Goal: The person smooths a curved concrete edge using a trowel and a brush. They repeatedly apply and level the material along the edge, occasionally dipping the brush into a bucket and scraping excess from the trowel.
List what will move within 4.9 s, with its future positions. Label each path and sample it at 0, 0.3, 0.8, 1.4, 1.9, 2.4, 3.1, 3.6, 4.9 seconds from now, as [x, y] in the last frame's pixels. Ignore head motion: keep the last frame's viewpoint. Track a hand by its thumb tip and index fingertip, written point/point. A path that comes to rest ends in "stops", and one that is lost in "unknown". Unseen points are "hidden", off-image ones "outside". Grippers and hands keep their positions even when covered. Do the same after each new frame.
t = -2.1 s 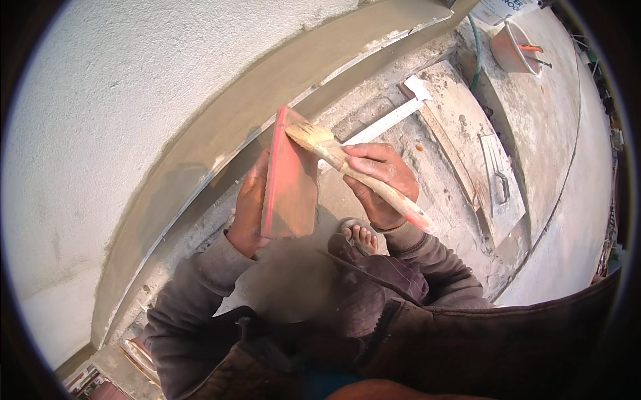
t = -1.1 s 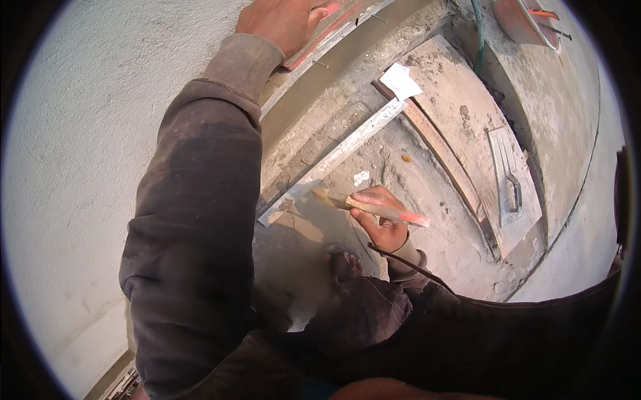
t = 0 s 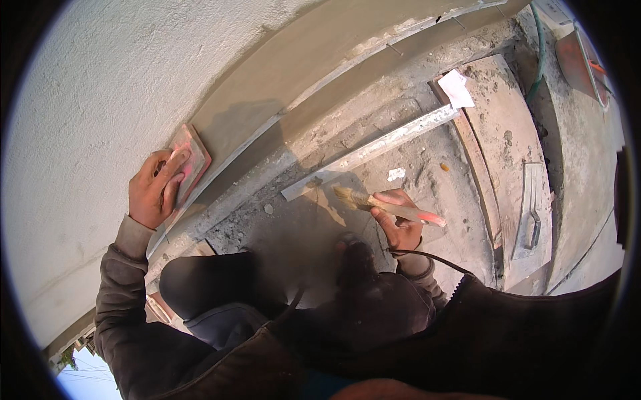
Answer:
red rectangular float trowel: [190, 165] [331, 46] [167, 201] [245, 150] [292, 202] [217, 129] [273, 81] [255, 95] [172, 206]
wooden-handled paintbrush: [389, 207] [394, 202] [391, 199] [396, 209] [373, 209] [410, 203] [381, 202] [368, 200] [364, 201]
left hand: [182, 166]/[190, 142] [331, 24]/[343, 11] [167, 211]/[164, 187] [269, 165]/[267, 164] [269, 184]/[294, 159] [207, 119]/[221, 83] [249, 89]/[265, 62] [233, 105]/[247, 78] [176, 208]/[178, 191]
right hand: [371, 210]/[375, 194] [380, 206]/[384, 192] [382, 201]/[385, 186] [389, 208]/[390, 194] [355, 213]/[371, 204] [399, 211]/[416, 190] [369, 207]/[378, 188] [356, 204]/[363, 186] [356, 209]/[363, 189]

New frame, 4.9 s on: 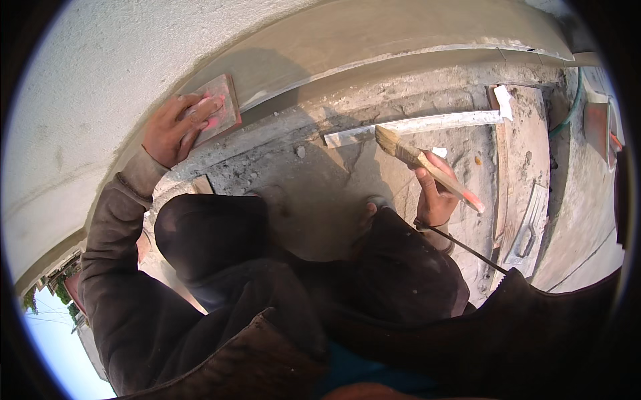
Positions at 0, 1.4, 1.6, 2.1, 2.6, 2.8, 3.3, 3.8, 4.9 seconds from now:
red rectangular float trowel: [212, 110] [238, 89] [378, 35] [346, 28] [177, 120] [384, 21] [147, 143] [221, 87] [128, 176]
wooden-handled paintbrush: [426, 165] [405, 164] [395, 165] [391, 164] [394, 162] [402, 169] [389, 165] [379, 162] [359, 165]
left hand: [215, 116]/[228, 94] [240, 92]/[261, 78] [343, 41]/[358, 28] [324, 39]/[338, 23] [180, 119]/[191, 103] [362, 26]/[374, 14] [149, 144]/[155, 127] [219, 96]/[227, 70] [127, 183]/[126, 170]
right hand: [418, 169]/[426, 154] [400, 174]/[410, 154] [390, 174]/[398, 154] [385, 175]/[391, 152] [389, 173]/[394, 152] [394, 177]/[401, 156] [385, 173]/[390, 151] [380, 175]/[383, 150] [360, 178]/[362, 155]

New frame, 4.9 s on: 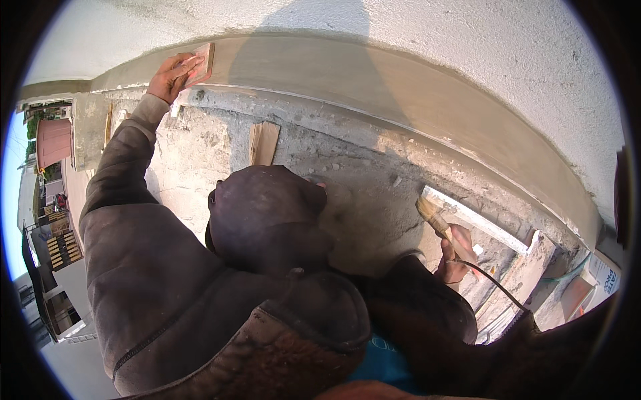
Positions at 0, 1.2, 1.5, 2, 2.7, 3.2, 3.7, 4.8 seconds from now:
red rectangular float trowel: [198, 66] [379, 79] [217, 60] [197, 70] [224, 78] [265, 86] [366, 107] [520, 256]
wooden-handled paintbrush: [446, 232] [440, 232] [436, 221] [449, 234] [443, 228] [452, 240] [452, 257] [505, 288]
left hand: [190, 73]/[202, 59] [356, 79]/[386, 76] [206, 65]/[220, 56] [194, 54]/[194, 45] [218, 60]/[221, 48] [266, 64]/[270, 48] [358, 95]/[385, 84] [533, 245]/[543, 233]
right hand: [441, 242]/[452, 226] [437, 241]/[445, 226] [431, 228]/[436, 214] [445, 239]/[451, 227] [439, 235]/[446, 222] [446, 244]/[454, 232] [445, 256]/[455, 244] [492, 290]/[509, 289]

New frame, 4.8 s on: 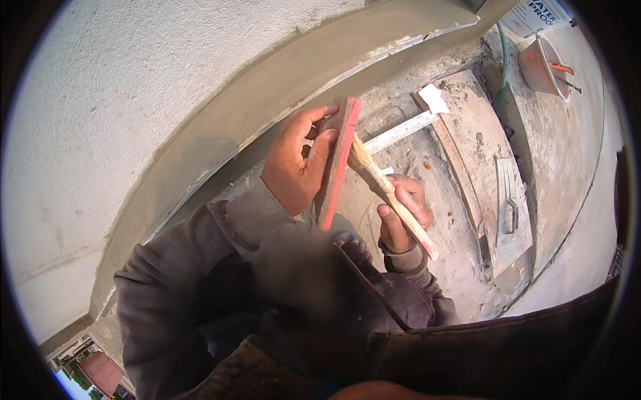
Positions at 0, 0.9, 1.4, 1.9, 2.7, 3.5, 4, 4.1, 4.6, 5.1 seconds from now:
red rectangular float trowel: [339, 160] [451, 15] [441, 13] [278, 85] [439, 13] [331, 52] [403, 14] [398, 24] [296, 73] [354, 44]
wooden-handled paintbrush: [389, 192] [401, 177] [395, 176] [397, 174] [409, 175] [412, 175] [413, 176] [416, 174] [408, 168] [403, 177]
left hand: [334, 137]/[335, 112] [453, 1]/[452, 1] outside [279, 67]/[307, 55] [455, 3]/[453, 1] [321, 42]/[350, 31] outside [410, 5]/[410, 5] [286, 70]/[312, 57] [341, 36]/[372, 27]
right hand: [377, 210]/[392, 187] [389, 183]/[397, 166] [384, 181]/[391, 163] [384, 177]/[391, 160] [395, 177]/[404, 161] [403, 182]/[410, 166] [406, 181]/[412, 166] [409, 179]/[415, 165] [403, 176]/[408, 160] [396, 186]/[403, 166]

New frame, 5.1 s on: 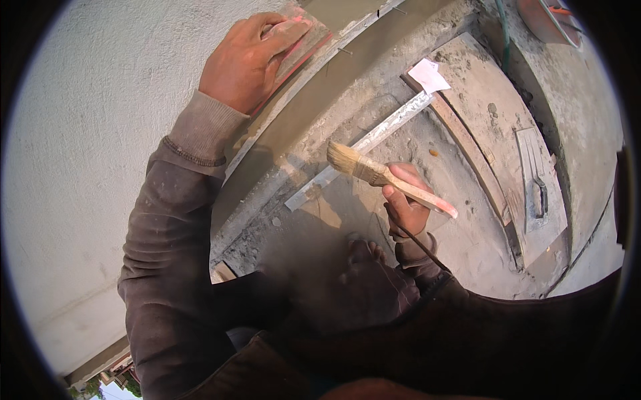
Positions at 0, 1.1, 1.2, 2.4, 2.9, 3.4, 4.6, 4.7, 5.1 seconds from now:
red rectangular float trowel: [295, 52] [140, 261] [126, 275] [105, 226] [310, 140] [476, 73] [404, 107] [383, 118] [296, 188]
wooden-handled paintbrush: [389, 179] [277, 211] [239, 223] [194, 258] [238, 219] [306, 163] [252, 251] [209, 267] hidden
left hand: [280, 48]/[307, 27] [126, 275]/[110, 255] [115, 290]/[100, 274] [135, 240]/[119, 217] [279, 131]/[271, 93] [288, 120]/[282, 118] [250, 259]/[262, 231] [252, 276]/[259, 247] [205, 279]/[207, 268]
right hand: [382, 189]/[388, 167] [267, 225]/[262, 209] [233, 240]/[230, 224] [148, 237]/[154, 222] [332, 107]/[291, 103] [487, 63]/[480, 52] [409, 95]/[388, 64] [384, 110]/[367, 75] [314, 188]/[280, 170]

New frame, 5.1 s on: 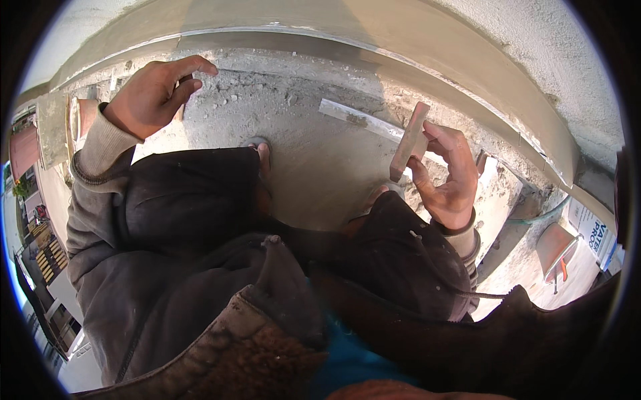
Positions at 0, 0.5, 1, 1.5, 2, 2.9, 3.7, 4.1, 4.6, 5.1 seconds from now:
red rectangular float trowel: [410, 142] [331, 126] [283, 115] [299, 120] [311, 113] [287, 110] [286, 105] [276, 98] [262, 103] [256, 101]
wooden-handled paintbrush: hidden hidden hidden [113, 192] [116, 193] [164, 235] [122, 228] [99, 223] [123, 208] [110, 218]
white mortar bucket: hidden [88, 202] [95, 198] [102, 196] [103, 189] [122, 179] [122, 186] [127, 183] stops
cement-covered metal edging trowel: hidden hidden hidden hidden hidden [128, 183] [128, 183] [128, 183] [142, 176] [135, 189]
left hand: [189, 86]/[204, 76] [153, 161]/[154, 168] [102, 195]/[103, 207] [92, 203]/[97, 199] [95, 210]/[103, 209] [126, 215]/[145, 208] [109, 205]/[108, 214] [81, 204]/[83, 201] [142, 171]/[141, 174] [135, 199]/[140, 188]
right hand: [415, 157]/[427, 123] [359, 134]/[324, 100] [303, 119]/[271, 95] [317, 130]/[293, 99] [326, 121]/[304, 95] [299, 106]/[276, 91] [293, 98]/[271, 86] [284, 93]/[262, 79] [272, 95]/[246, 84] [267, 91]/[238, 83]

